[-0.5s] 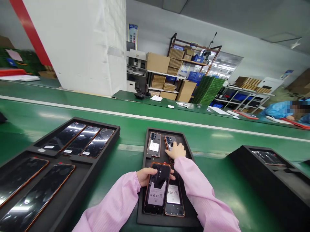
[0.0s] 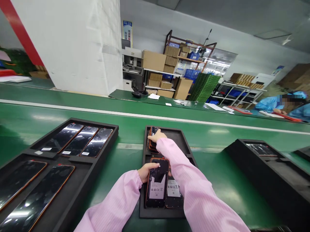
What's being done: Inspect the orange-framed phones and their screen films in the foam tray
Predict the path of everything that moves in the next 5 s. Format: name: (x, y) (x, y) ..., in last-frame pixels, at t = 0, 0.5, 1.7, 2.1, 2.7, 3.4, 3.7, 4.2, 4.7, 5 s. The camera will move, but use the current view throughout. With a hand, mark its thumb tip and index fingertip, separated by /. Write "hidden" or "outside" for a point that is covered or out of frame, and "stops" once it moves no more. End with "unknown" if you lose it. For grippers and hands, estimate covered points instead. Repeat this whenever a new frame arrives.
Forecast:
bunch of five orange-framed phones: (157, 180) (152, 179) (176, 180) (175, 180) (175, 178) (182, 182) (184, 182) (179, 178) (175, 163) (171, 157)
left hand: (158, 165)/(168, 170) (156, 166)/(162, 168) (170, 172)/(167, 164) (170, 168)/(162, 161) (172, 166)/(168, 159) (177, 208)/(184, 182) (188, 206)/(200, 194) (185, 187)/(187, 181) (175, 181)/(173, 152) (170, 174)/(169, 150)
right hand: (149, 137)/(160, 132) (150, 134)/(154, 133) (180, 175)/(181, 160) (177, 176)/(179, 159) (173, 175)/(173, 156) (193, 196)/(185, 170) (187, 210)/(189, 174) (192, 211)/(198, 176) (179, 171)/(181, 158) (172, 169)/(175, 155)

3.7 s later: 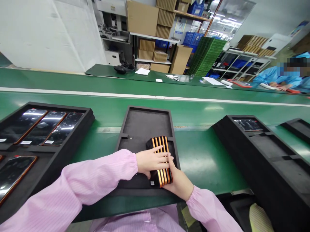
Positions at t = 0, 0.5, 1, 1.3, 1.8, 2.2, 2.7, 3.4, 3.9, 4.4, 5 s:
bunch of five orange-framed phones: (161, 161) (154, 158) (146, 145) (144, 139) (142, 131) (149, 142) (147, 144) (145, 156) stops
left hand: (159, 183)/(172, 173) (159, 167)/(162, 161) (143, 164)/(145, 134) (140, 157)/(143, 131) (139, 144)/(146, 124) (140, 160)/(150, 125) (156, 160)/(139, 130) (149, 179)/(143, 140) (149, 183)/(144, 140) (150, 181)/(145, 142) (152, 180)/(145, 140)
right hand: (162, 185)/(168, 153) (164, 186)/(173, 156) (150, 153)/(152, 140) (146, 151)/(149, 136) (143, 147)/(146, 135) (143, 163)/(148, 146) (143, 162)/(145, 129) (142, 161)/(145, 138) (142, 168)/(146, 139) stops

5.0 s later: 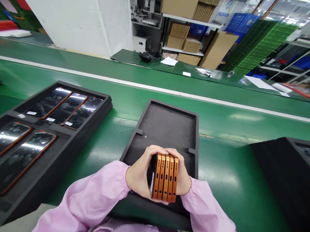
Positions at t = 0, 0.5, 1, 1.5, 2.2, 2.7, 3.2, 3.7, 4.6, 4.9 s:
left hand: (167, 213)/(167, 154) (165, 219)/(167, 156) (164, 221)/(167, 157) (166, 219)/(167, 156) (165, 218)/(167, 156) (166, 218)/(167, 156) (166, 216)/(167, 155) (165, 216)/(167, 155) (165, 219)/(167, 155) (166, 225)/(167, 159)
right hand: (157, 185)/(169, 151) (155, 190)/(167, 152) (157, 183)/(169, 152) (157, 185)/(169, 151) (157, 184)/(168, 152) (157, 186)/(168, 152) (157, 190)/(169, 152) (156, 192)/(169, 152) (157, 196)/(168, 150) (158, 198)/(168, 155)

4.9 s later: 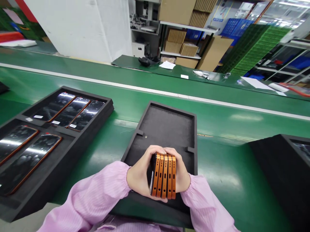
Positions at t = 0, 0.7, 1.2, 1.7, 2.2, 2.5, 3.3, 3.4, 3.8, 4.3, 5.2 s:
bunch of five orange-framed phones: (163, 176) (164, 178) (163, 177) (163, 182) (164, 178) (165, 174) (164, 165) (164, 184) (159, 177) (160, 183) (159, 167)
left hand: (166, 215)/(165, 154) (166, 217)/(165, 156) (165, 217)/(165, 155) (163, 221)/(165, 160) (165, 215)/(166, 157) (166, 210)/(167, 154) (166, 193)/(167, 148) (163, 195)/(170, 161) (151, 193)/(159, 191) (154, 183)/(156, 159) unknown
right hand: (158, 192)/(167, 151) (157, 193)/(166, 153) (158, 192)/(167, 152) (157, 195)/(166, 155) (157, 192)/(167, 152) (156, 191)/(168, 150) (154, 185)/(165, 144) unknown

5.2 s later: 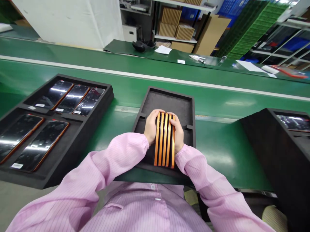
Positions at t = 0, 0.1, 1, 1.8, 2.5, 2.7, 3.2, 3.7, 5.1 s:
bunch of five orange-framed phones: (165, 140) (162, 136) (158, 144) (155, 148) stops
right hand: (170, 121)/(168, 117) (169, 120)/(168, 114) (167, 124)/(164, 121) (164, 128)/(161, 123) (160, 132)/(161, 123) (160, 132)/(161, 123) (165, 133)/(160, 122) (163, 134)/(160, 123) (162, 141)/(159, 122)

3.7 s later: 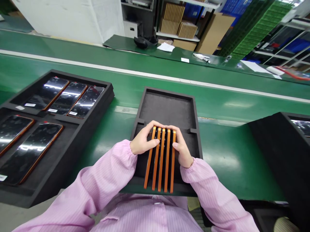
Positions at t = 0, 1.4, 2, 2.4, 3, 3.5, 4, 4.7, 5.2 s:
left hand: (161, 141)/(164, 129) (162, 149)/(164, 128) (156, 156)/(167, 128) (159, 157)/(168, 129) (161, 153)/(167, 131) (161, 154)/(169, 131) (161, 150)/(168, 131) (165, 150)/(169, 132) (161, 146)/(168, 132)
right hand: (172, 141)/(167, 128) (170, 151)/(166, 127) (169, 154)/(166, 127) (167, 153)/(167, 128) (169, 146)/(166, 128) (170, 147)/(167, 127) (170, 148)/(167, 129) (165, 148)/(167, 131) (176, 151)/(166, 129)

